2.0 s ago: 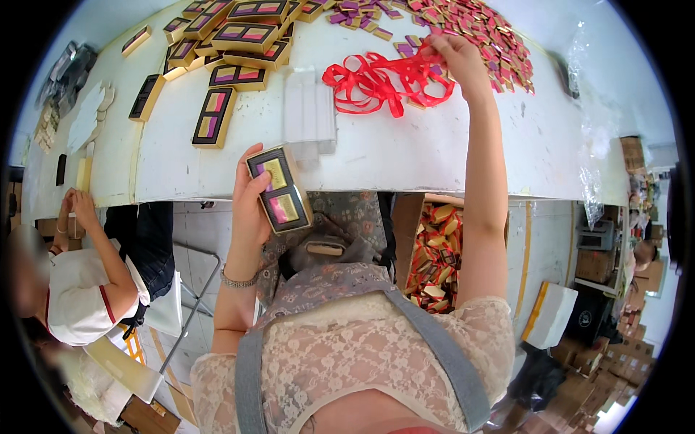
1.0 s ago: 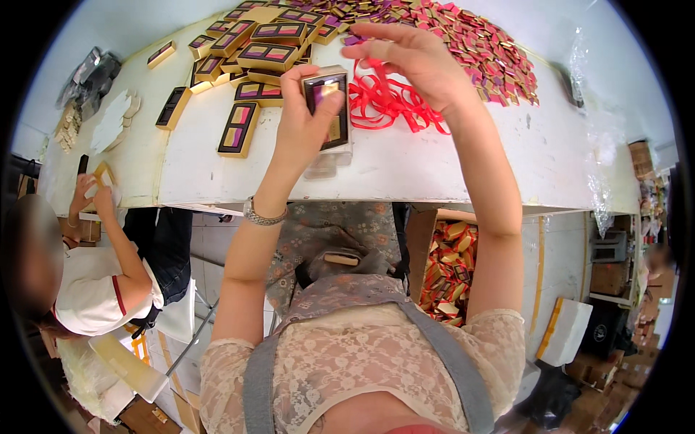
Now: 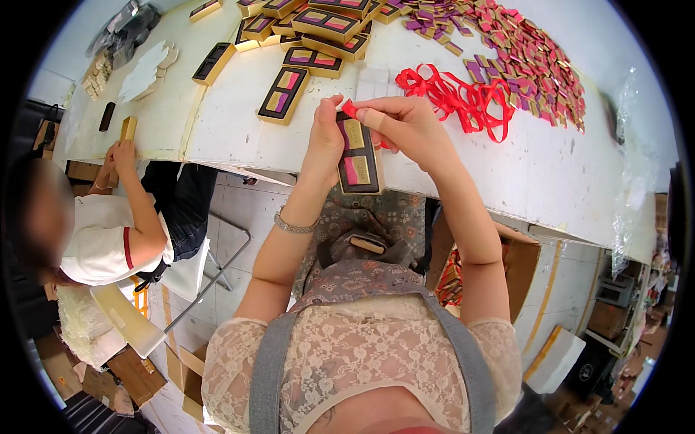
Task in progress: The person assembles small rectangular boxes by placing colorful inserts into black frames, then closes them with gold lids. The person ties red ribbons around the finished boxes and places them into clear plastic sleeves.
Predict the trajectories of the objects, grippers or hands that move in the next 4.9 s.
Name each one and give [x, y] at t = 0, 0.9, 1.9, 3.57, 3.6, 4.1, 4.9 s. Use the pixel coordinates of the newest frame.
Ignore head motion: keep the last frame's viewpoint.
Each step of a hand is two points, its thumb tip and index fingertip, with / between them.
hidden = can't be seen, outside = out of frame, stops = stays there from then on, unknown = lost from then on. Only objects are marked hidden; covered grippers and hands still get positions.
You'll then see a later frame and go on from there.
gold box with black frame and colorful inserts: [357, 152] [308, 128] [319, 104] [381, 139] [381, 142] hidden hidden
red ribbon loop: [353, 111] [312, 113] [324, 104] [382, 137] [383, 139] hidden hidden
clear plastic sleeve: hidden hidden hidden hidden hidden [377, 116] [374, 187]
left hand: [313, 93]/[351, 103] [261, 77]/[286, 73] [317, 76]/[281, 71] [384, 122]/[362, 108] [387, 126]/[366, 111] [382, 153]/[372, 128] [342, 139]/[328, 121]
right hand: [361, 113]/[350, 111] [340, 177]/[336, 145] [365, 145]/[348, 145] [398, 188]/[406, 174] [394, 191]/[402, 174] [409, 137]/[428, 142] [386, 181]/[384, 155]

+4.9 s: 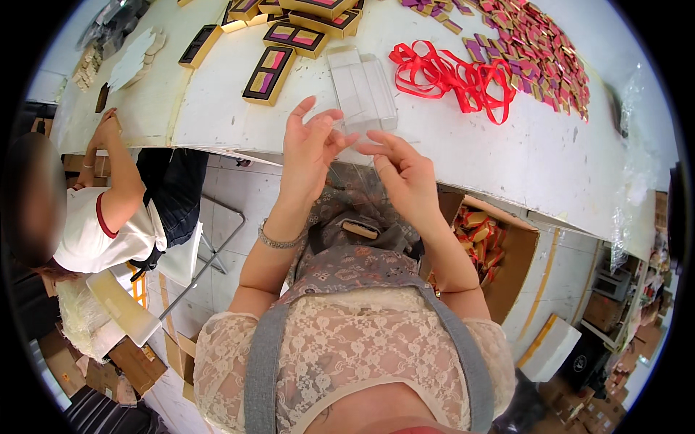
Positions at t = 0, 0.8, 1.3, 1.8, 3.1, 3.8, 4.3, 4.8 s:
clear plastic sleeve: [364, 168] [344, 150] [349, 205] [334, 222] [351, 169] [360, 187] [353, 199] [339, 179]
gold box with black frame and colorful inserts: [268, 74] [268, 74] [268, 74] [268, 74] [325, 140] [360, 191] [351, 202] [338, 182]
left hand: [328, 117]/[315, 100] [340, 168]/[320, 135] [348, 203]/[333, 177] [322, 205]/[324, 194] [271, 127]/[309, 105] [373, 181]/[352, 146] [355, 187]/[346, 153] [336, 165]/[329, 129]
right hand: [377, 161]/[374, 134] [347, 173]/[351, 145] [354, 177]/[351, 169] [337, 212]/[329, 194] [331, 176]/[370, 99] [368, 141]/[368, 137] [366, 184]/[357, 163] [416, 66]/[427, 65]

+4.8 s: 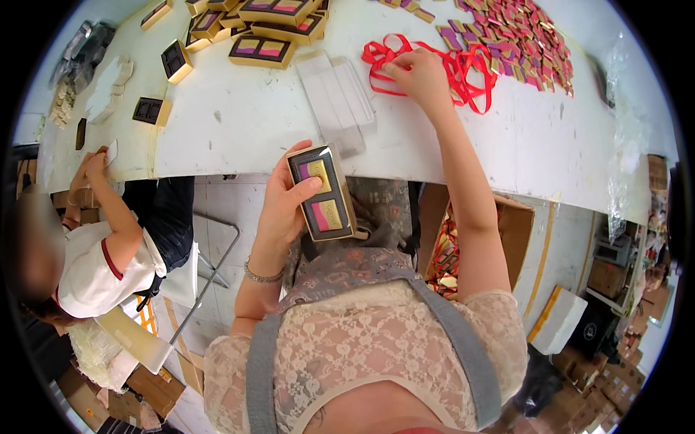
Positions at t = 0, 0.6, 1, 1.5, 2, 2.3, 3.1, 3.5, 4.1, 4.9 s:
clear plastic sleeve: [323, 193] [341, 87] [300, 113] [319, 150] [287, 131] [282, 144] [288, 96] [305, 121] hidden hidden
gold box with black frame and colorful inserts: [323, 193] [342, 82] [301, 108] [322, 143] [289, 125] [285, 136] [289, 92] [305, 117] hidden hidden
red ribbon loop: [386, 71] [383, 58] [316, 104] [325, 130] [294, 123] [294, 115] [290, 98] [307, 116] hidden hidden
clear plastic sleeve: hidden hidden hidden hidden hidden hidden hidden hidden [337, 107] [331, 183]
left hand: [317, 181]/[306, 142] [367, 65]/[323, 26] [276, 64]/[279, 62] [277, 101]/[304, 77] [234, 86]/[263, 75] [291, 125]/[252, 72] [285, 64]/[243, 65] [316, 104]/[252, 97] [334, 136]/[324, 121] [291, 140]/[292, 97]
right hand: [389, 63]/[400, 60] [370, 25]/[375, 38] [350, 147]/[350, 139] [342, 157]/[346, 148] [333, 180]/[326, 148] [330, 180]/[321, 152] [329, 137]/[314, 143] [356, 145]/[365, 137] [349, 101]/[362, 90] [327, 159]/[337, 123]

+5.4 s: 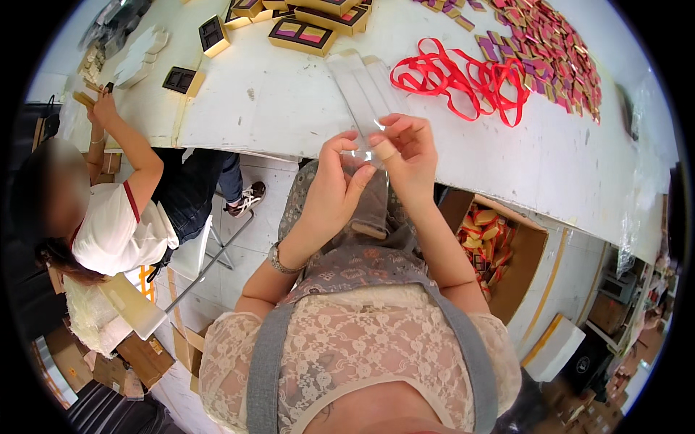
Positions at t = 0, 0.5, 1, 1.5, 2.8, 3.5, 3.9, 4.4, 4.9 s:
clear plastic sleeve: [365, 174] [363, 182] [362, 182] [284, 126] [378, 174] [375, 189] [382, 190] [391, 144] [390, 127]
gold box with black frame and colorful inserts: outside outside outside outside [379, 176] [377, 188] [386, 189] [394, 144] [391, 127]
red ribbon loop: hidden hidden hidden hidden hidden hidden hidden [517, 78] [406, 96]
left hand: [370, 168]/[354, 146] [362, 176]/[343, 150] [363, 175]/[342, 142] [310, 142]/[265, 96] [382, 156]/[366, 123] [379, 161]/[371, 140] [383, 171]/[378, 138] [387, 120]/[387, 80] [405, 77]/[373, 61]
right hand: [372, 136]/[380, 132] [366, 158]/[365, 147] [367, 159]/[363, 144] [331, 35]/[348, 16] [383, 142]/[384, 128] [391, 162]/[385, 146] [434, 186]/[434, 173] [528, 51]/[509, 55] [405, 80]/[398, 79]

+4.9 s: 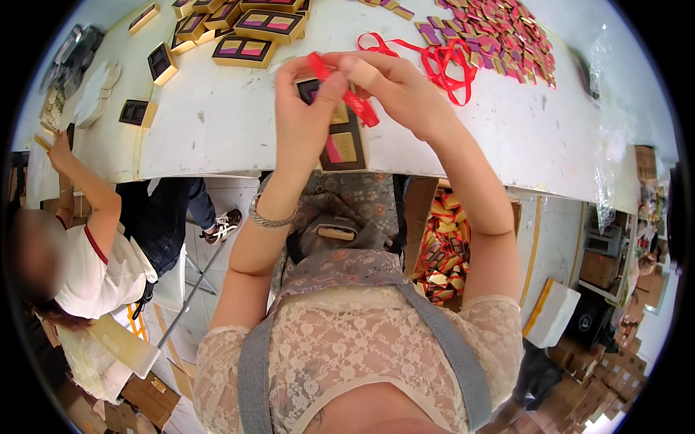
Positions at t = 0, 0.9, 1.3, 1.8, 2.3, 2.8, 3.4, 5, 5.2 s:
clear plastic sleeve: [335, 126] [287, 124] [283, 117] [282, 74] [312, 95] [417, 193] hidden hidden hidden
gold box with black frame and colorful inserts: [335, 126] [291, 123] [285, 116] [283, 73] [310, 93] [417, 193] hidden hidden hidden
red ribbon loop: [345, 92] [299, 117] [296, 90] [285, 90] [317, 91] [410, 192] hidden hidden hidden
clear plastic sleeve: hidden hidden hidden hidden hidden [312, 94] [303, 110] [324, 186] [320, 185]
left hand: [341, 74]/[311, 65] [253, 67]/[274, 60] [284, 80]/[266, 58] [275, 41]/[257, 39] [328, 77]/[268, 59] [373, 158]/[356, 123] [268, 100]/[261, 92] [325, 167]/[298, 131] [323, 164]/[308, 131]
right hand: [340, 77]/[336, 77] [326, 155]/[328, 140] [318, 163]/[312, 139] [321, 126]/[308, 122] [356, 125]/[353, 130] [421, 196]/[418, 168] [342, 109]/[345, 103] [331, 141]/[326, 133] [334, 140]/[330, 132]

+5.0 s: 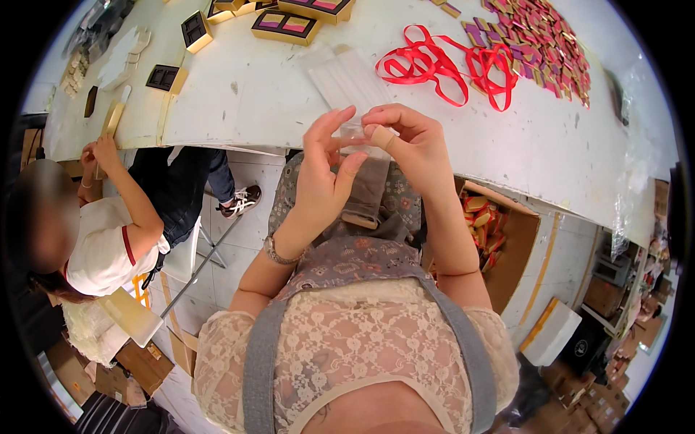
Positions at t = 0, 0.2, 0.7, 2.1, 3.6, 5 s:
clear plastic sleeve: [364, 174] [359, 172] [324, 127] [384, 154] [382, 169] [340, 90]
gold box with black frame and colorful inserts: [317, 5] [317, 5] [317, 5] [377, 157] [373, 172] [337, 92]
red ribbon loop: hidden hidden hidden hidden [455, 90] [347, 69]
left hand: [362, 154]/[338, 114] [361, 151]/[348, 115] [342, 140]/[311, 93] [383, 158]/[360, 112] [346, 160]/[377, 140] [311, 46]/[313, 35]
right hand: [371, 128]/[366, 119] [374, 127]/[370, 119] [341, 130]/[330, 107] [389, 125]/[398, 110] [446, 103]/[455, 97] [369, 144]/[373, 114]

